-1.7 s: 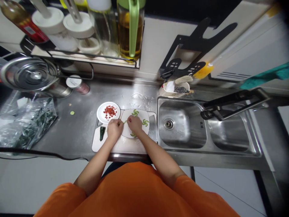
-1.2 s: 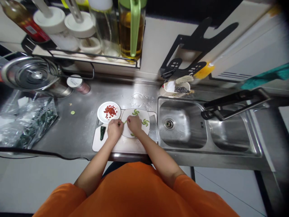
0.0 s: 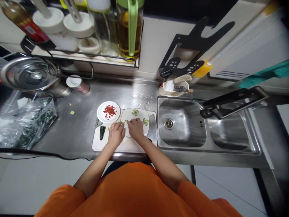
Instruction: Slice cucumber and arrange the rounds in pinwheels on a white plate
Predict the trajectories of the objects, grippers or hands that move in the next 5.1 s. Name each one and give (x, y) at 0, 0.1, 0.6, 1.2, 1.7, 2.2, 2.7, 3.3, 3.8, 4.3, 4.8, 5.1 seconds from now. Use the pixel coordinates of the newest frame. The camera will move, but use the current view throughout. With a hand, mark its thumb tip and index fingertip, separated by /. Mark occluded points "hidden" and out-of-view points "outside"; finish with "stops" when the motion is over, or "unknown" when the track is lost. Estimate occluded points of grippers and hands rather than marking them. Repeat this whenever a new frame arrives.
thin cucumber slice: hidden hidden hidden (118, 125) (118, 126) (119, 127) (123, 126) (125, 127) (127, 126) (125, 123) stops
left hand: (124, 129)/(125, 124) (124, 129)/(125, 124) (124, 129)/(125, 124) (115, 128)/(115, 124) (117, 127)/(117, 125) (116, 128)/(117, 127) (124, 128)/(124, 128) (125, 123)/(126, 126) (127, 127)/(127, 125) (124, 123)/(123, 121) (123, 120)/(124, 119) (123, 120)/(124, 119)
right hand: (130, 125)/(127, 122) (130, 125)/(127, 122) (129, 125)/(127, 122) (132, 126)/(130, 123) (132, 127)/(131, 124) (132, 127)/(130, 125) (130, 128)/(128, 124) (131, 127)/(129, 127) (129, 129)/(128, 129) (128, 126)/(127, 127) stops

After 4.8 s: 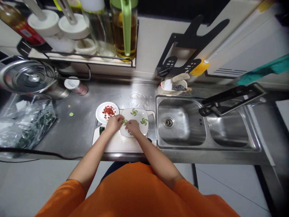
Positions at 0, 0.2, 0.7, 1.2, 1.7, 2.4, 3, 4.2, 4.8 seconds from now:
small red goji berry: hidden hidden hidden hidden hidden hidden hidden (107, 115) (123, 121)
left hand: (122, 120)/(124, 119) (122, 120)/(123, 119) (121, 120)/(124, 120) (122, 120)/(124, 120) (122, 119)/(124, 118) (105, 123)/(106, 122) (105, 119)/(105, 118) (107, 116)/(108, 116) (123, 121)/(123, 122)
right hand: (126, 124)/(126, 127) (126, 124)/(126, 126) (126, 123)/(126, 126) (128, 123)/(127, 124) (127, 123)/(127, 123) (145, 131)/(143, 133) (145, 131)/(143, 133) (145, 131)/(143, 133) (137, 126)/(135, 127)

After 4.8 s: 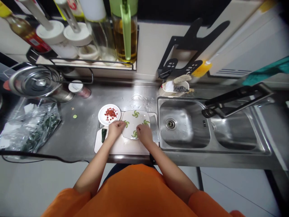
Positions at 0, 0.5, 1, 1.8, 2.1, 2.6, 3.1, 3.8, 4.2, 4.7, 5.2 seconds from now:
small red goji berry: hidden hidden hidden hidden hidden hidden hidden hidden hidden (108, 116) (119, 118)
left hand: (125, 123)/(125, 124) (125, 123)/(125, 124) (122, 124)/(124, 123) (123, 125)/(126, 123) (123, 125)/(126, 123) (123, 124)/(126, 123) (123, 124)/(126, 123) (121, 123)/(123, 121) (106, 118)/(105, 117) (107, 116)/(106, 117) (116, 119)/(117, 118)
right hand: (138, 128)/(137, 129) (128, 124)/(127, 124) (128, 124)/(127, 125) (127, 124)/(127, 125) (128, 124)/(128, 124) (127, 123)/(127, 124) (127, 124)/(127, 125) (129, 125)/(129, 126) (131, 127)/(130, 127) (133, 128)/(132, 128) (133, 124)/(132, 125)

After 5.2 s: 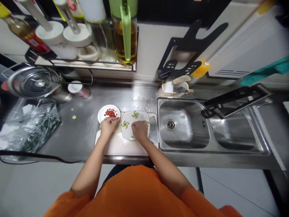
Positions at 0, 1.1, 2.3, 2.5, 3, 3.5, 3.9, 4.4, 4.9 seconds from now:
small red goji berry: (119, 119) (136, 114) stops
small red goji berry: hidden hidden hidden hidden hidden hidden hidden (107, 113) (129, 120)
small red goji berry: hidden hidden hidden hidden hidden hidden hidden (107, 114) (129, 121)
left hand: (116, 119)/(117, 118) (135, 114)/(135, 115) (135, 114)/(135, 115) (135, 114)/(135, 115) (133, 113)/(133, 114) (111, 116)/(112, 117) (107, 111)/(106, 111) (107, 111)/(107, 112) (128, 120)/(128, 120)
right hand: (133, 125)/(132, 126) (139, 114)/(137, 116) (140, 115)/(137, 115) (140, 115)/(137, 115) (140, 115)/(137, 115) (141, 118)/(138, 118) (141, 121)/(137, 120) (141, 121)/(138, 121) (136, 123)/(135, 123)

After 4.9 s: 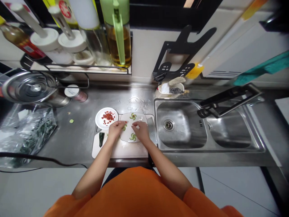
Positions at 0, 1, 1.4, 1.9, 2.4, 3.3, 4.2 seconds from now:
small red goji berry: (126, 122) (138, 129) (140, 129) (146, 128) (145, 127) (144, 125) (143, 125)
small red goji berry: (126, 123) (137, 129) (139, 129) hidden hidden hidden hidden
left hand: (126, 122)/(126, 122) (138, 129)/(138, 129) (139, 128)/(139, 130) (134, 129)/(135, 130) (136, 127)/(138, 128) (140, 126)/(144, 125) (141, 125)/(143, 125)
right hand: (133, 125)/(133, 125) (140, 129)/(139, 130) (143, 130)/(141, 131) (148, 128)/(146, 129) (146, 126)/(145, 127) stops

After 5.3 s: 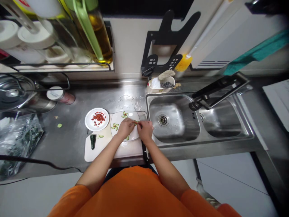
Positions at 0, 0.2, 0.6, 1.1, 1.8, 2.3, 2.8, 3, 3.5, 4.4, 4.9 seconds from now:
small red goji berry: hidden hidden (128, 126) (127, 129) (127, 134) (127, 134) (127, 135) stops
left hand: (133, 124)/(136, 122) (133, 124)/(136, 122) (120, 121)/(122, 119) (118, 130)/(120, 129) (125, 135)/(127, 134) (124, 135)/(125, 136) (125, 136)/(126, 136) (125, 137)/(126, 136) (125, 137)/(126, 136) (124, 137)/(125, 137) (128, 127)/(128, 126)
right hand: (139, 124)/(138, 124) (139, 124)/(138, 124) (140, 125)/(138, 125) (129, 127)/(129, 128) (129, 134)/(128, 135) (129, 134)/(128, 135) (130, 135)/(129, 136) (130, 135)/(129, 137) (128, 135)/(128, 137) (130, 135)/(128, 136) (136, 133)/(134, 134)

